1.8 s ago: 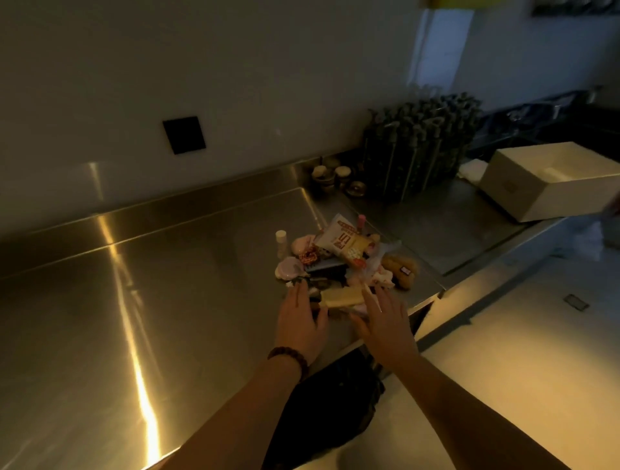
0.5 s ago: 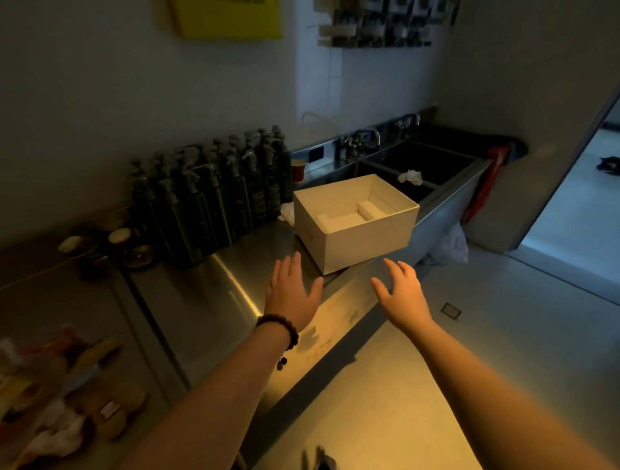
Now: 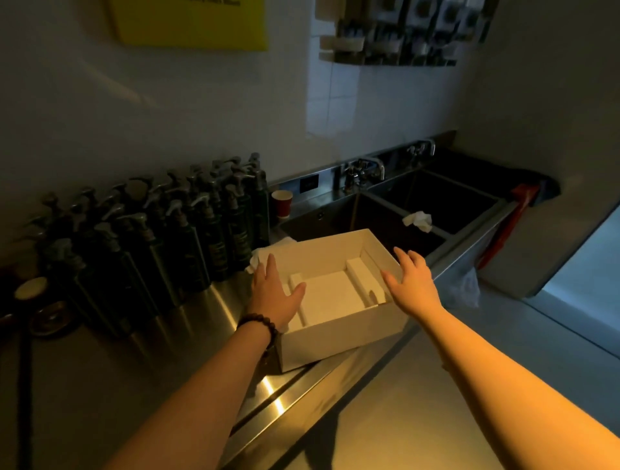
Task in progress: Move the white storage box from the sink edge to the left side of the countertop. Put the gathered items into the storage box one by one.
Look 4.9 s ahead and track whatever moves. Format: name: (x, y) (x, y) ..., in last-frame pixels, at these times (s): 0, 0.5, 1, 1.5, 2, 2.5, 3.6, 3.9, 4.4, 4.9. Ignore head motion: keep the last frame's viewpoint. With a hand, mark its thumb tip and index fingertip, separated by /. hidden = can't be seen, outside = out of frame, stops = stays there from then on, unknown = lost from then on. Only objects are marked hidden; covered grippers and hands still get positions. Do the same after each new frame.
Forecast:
white storage box: (334, 296) (330, 296) (317, 305) outside hidden hidden hidden hidden hidden hidden
left hand: (303, 282)/(270, 253) (291, 286)/(268, 259) (280, 311)/(244, 282) outside unknown
right hand: (382, 269)/(397, 245) (373, 271)/(377, 243) (352, 273)/(349, 241) (176, 375)/(165, 307) unknown

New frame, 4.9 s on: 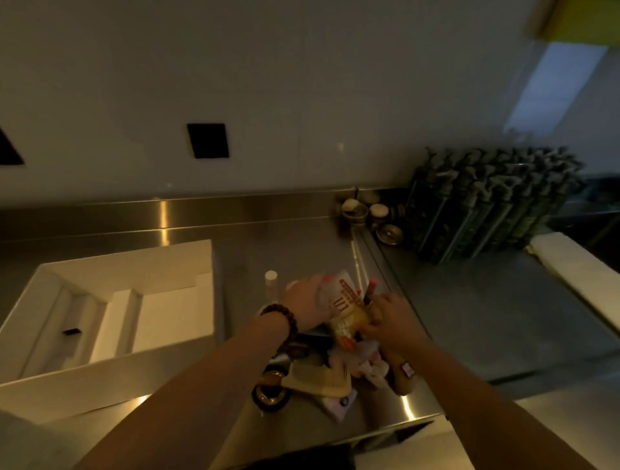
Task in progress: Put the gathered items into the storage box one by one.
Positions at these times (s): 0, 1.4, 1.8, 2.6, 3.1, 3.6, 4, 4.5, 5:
white and yellow snack packet: (344, 306) (167, 254) (137, 249) (165, 309) (171, 306) (150, 315) (166, 314) stops
small plush charm with red checkered bow: hidden (304, 306) (270, 258) (181, 257) (159, 264) (147, 299) (155, 293) (161, 300) (161, 300)
light blue hairbrush: hidden (303, 321) (303, 321) (303, 321) (303, 321) (303, 321) (303, 321) (303, 321) (336, 322)
left hand: (339, 307)/(328, 274) (136, 235)/(137, 240) (99, 232)/(102, 235) (155, 316)/(163, 293) (161, 324)/(162, 291) (134, 335)/(145, 285) (164, 328)/(166, 290) (226, 268)/(224, 235) (324, 348)/(318, 300)
right hand: (354, 324)/(366, 302) (305, 307)/(305, 288) (271, 262)/(275, 239) (185, 263)/(185, 241) (157, 271)/(160, 245) (149, 314)/(143, 281) (162, 319)/(155, 283) (255, 278)/(257, 260) (373, 342)/(371, 321)

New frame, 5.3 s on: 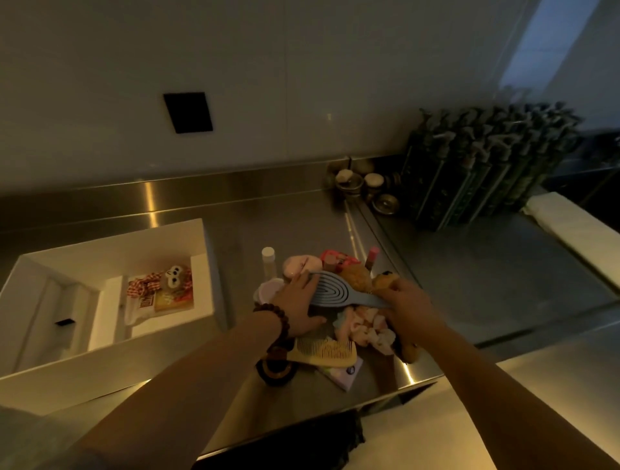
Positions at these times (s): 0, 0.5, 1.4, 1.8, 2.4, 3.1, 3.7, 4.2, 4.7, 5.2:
light blue hairbrush: (341, 292) (332, 265) (148, 229) (134, 274) (147, 282) (139, 277) (109, 292) stops
brown teddy bear: (378, 286) (378, 286) (378, 286) (378, 286) (378, 286) (378, 286) (378, 286) (391, 301) (400, 279) (304, 208)
pale pink scrunchie: (368, 328) (368, 328) (368, 328) (368, 328) (368, 328) (368, 328) (368, 328) (369, 328) (375, 313) (255, 247)
left hand: (325, 317)/(316, 269) (308, 271)/(310, 244) (98, 223)/(68, 192) (111, 300)/(90, 259) (119, 301)/(97, 273) (120, 291)/(94, 259) (330, 290)/(325, 251) (364, 336)/(354, 310) (368, 306)/(367, 294) (221, 244)/(219, 228)
right hand: (373, 307)/(373, 302) (378, 287)/(368, 267) (196, 234)/(197, 213) (152, 269)/(155, 258) (163, 279)/(166, 266) (158, 284)/(148, 257) (345, 276)/(343, 256) (388, 322)/(399, 298) (399, 304)/(409, 279) (304, 240)/(320, 197)

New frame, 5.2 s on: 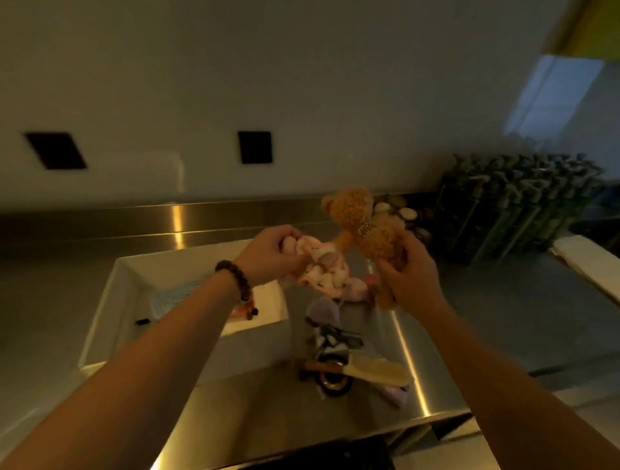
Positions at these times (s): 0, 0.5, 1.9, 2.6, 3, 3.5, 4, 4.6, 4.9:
brown teddy bear: (370, 233) (204, 271) (236, 325) stops
pale pink scrunchie: (321, 265) (89, 273) (236, 282) stops
small clear bottle with white cap: (326, 278) (326, 278) (326, 278) (326, 278) (320, 265) (310, 244) (214, 301) (228, 318) (229, 327)
small bottle with dusty pink cap: (380, 291) (380, 291) (380, 291) (380, 291) (366, 272) (345, 246) (245, 290) (249, 317) (251, 329)
left hand: (311, 257)/(307, 244) (82, 271)/(71, 257) (222, 272)/(220, 258) (330, 272)/(329, 247) (335, 279)/(331, 264) (312, 243)/(307, 233) (218, 303)/(225, 290) (236, 329)/(238, 309) (234, 337)/(241, 317)
right hand: (377, 259)/(392, 224) (216, 282)/(206, 253) (237, 283)/(231, 259) (377, 279)/(385, 259) (376, 285)/(370, 278) (346, 245)/(347, 232) (240, 294)/(226, 281) (244, 331)/(236, 316) (245, 312)/(234, 296)

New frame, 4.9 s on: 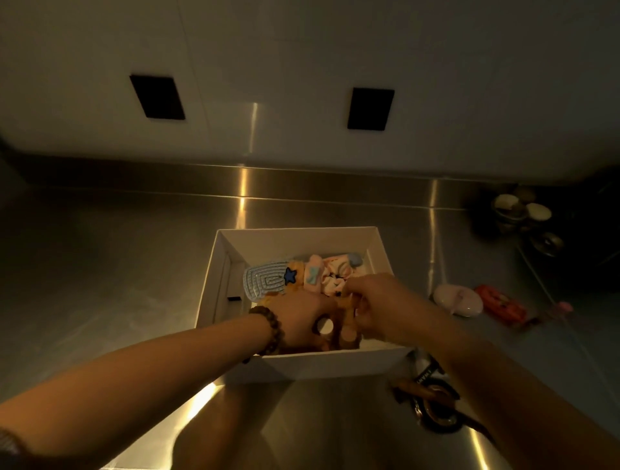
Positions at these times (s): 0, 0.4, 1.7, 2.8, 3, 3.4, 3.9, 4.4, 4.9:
pink oval case: (457, 300) hidden (462, 301) (176, 255) (174, 260) (212, 237) (285, 242) (255, 259) (240, 266)
lip gloss tube with pink cap: (554, 312) (554, 312) (563, 307) (238, 275) (238, 298) (242, 304) stops
left hand: (330, 342)/(337, 319) (341, 323)/(345, 293) (473, 320)/(457, 283) (196, 267)/(169, 237) (195, 272)/(169, 239) (229, 252)/(205, 221) (270, 272)/(264, 225) (254, 293)/(215, 234) (255, 288)/(220, 230)
right hand: (351, 322)/(336, 298) (409, 311)/(402, 278) (564, 307)/(555, 283) (234, 282)/(222, 268) (234, 306)/(231, 300) (227, 241)/(212, 243) (300, 230)/(295, 223) (265, 247)/(267, 239) (250, 283)/(239, 253)

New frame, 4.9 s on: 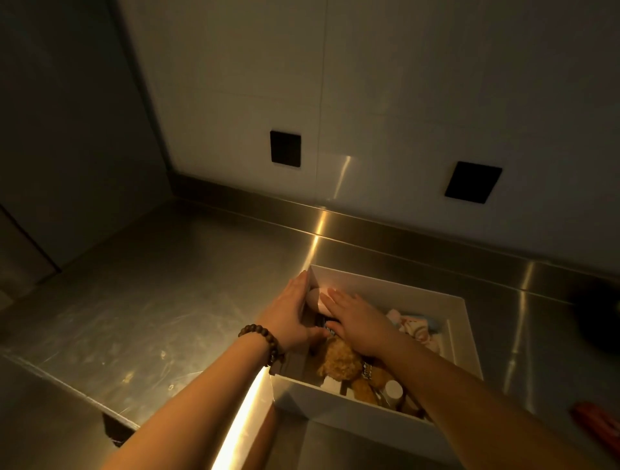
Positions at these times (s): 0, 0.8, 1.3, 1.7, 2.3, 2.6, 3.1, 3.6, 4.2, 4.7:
pink oval case: (320, 300) (335, 303) stops
round lavender case: hidden (547, 446) (527, 427) (516, 417) (475, 312) (337, 324) (324, 347) (313, 370) stops
small red packet: (598, 426) (599, 427) (601, 427) (587, 421) (499, 313) (390, 330) (363, 347) (371, 348) stops
cream comb with wooden handle: outside outside outside outside outside outside outside outside outside (561, 462)
dark hair clip: outside outside outside outside outside outside outside outside (527, 469) (527, 409)
left hand: (333, 326)/(314, 265) (523, 369)/(508, 312) (567, 462)/(525, 401) (537, 439)/(510, 403) (491, 335)/(475, 288) (355, 342)/(346, 305) (348, 368)/(343, 323) (568, 433)/(558, 361) outside outside/(548, 404)
right hand: (325, 319)/(322, 289) (561, 373)/(557, 342) (615, 458)/outside (596, 419)/(593, 408) (499, 328)/(502, 303) (388, 338)/(384, 315) (359, 362)/(355, 317) (523, 401)/(531, 353) outside outside/(599, 447)

